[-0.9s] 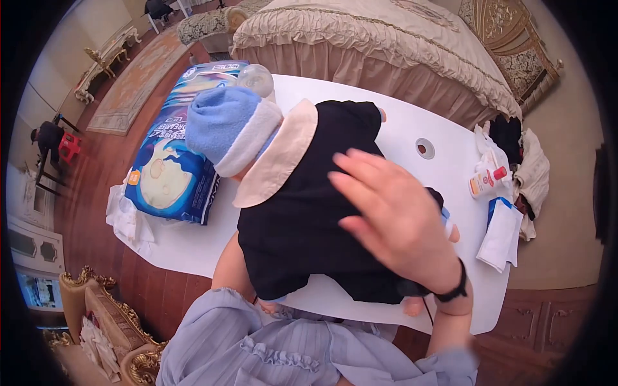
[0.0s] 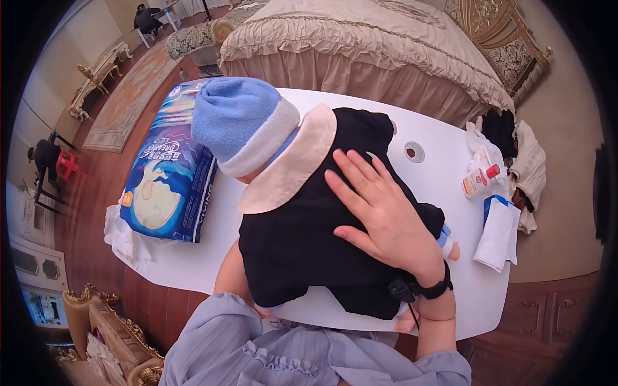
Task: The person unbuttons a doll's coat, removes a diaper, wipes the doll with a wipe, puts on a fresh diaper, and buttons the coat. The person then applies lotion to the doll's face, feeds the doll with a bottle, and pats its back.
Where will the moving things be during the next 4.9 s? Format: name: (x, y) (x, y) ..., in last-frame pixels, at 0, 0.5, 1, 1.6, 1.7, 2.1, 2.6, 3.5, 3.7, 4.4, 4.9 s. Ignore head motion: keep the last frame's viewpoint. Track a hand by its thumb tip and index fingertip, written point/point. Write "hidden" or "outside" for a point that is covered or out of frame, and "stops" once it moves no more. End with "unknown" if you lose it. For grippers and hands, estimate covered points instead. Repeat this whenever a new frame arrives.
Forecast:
right hand: (334, 232)/(325, 174) (332, 232)/(319, 176) (356, 228)/(335, 190) (371, 246)/(345, 217) (360, 240)/(341, 197) (357, 241)/(334, 201) (337, 240)/(318, 197) (336, 237)/(322, 195) (331, 242)/(314, 191) (342, 237)/(323, 211) (333, 241)/(314, 205)

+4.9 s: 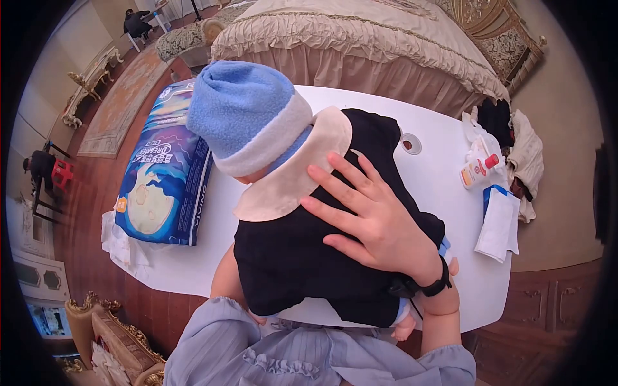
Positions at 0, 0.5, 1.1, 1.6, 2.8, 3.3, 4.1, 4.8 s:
baby doll in a black coat and blue hat: hidden hidden hidden hidden hidden (323, 221) (496, 135) (418, 190)
right hand: (332, 239)/(310, 202) (328, 249)/(301, 201) (331, 245)/(311, 195) (329, 232)/(327, 168) (330, 249)/(309, 193) (330, 300)/(342, 224) (554, 164)/(514, 66) (456, 83)/(447, 65)

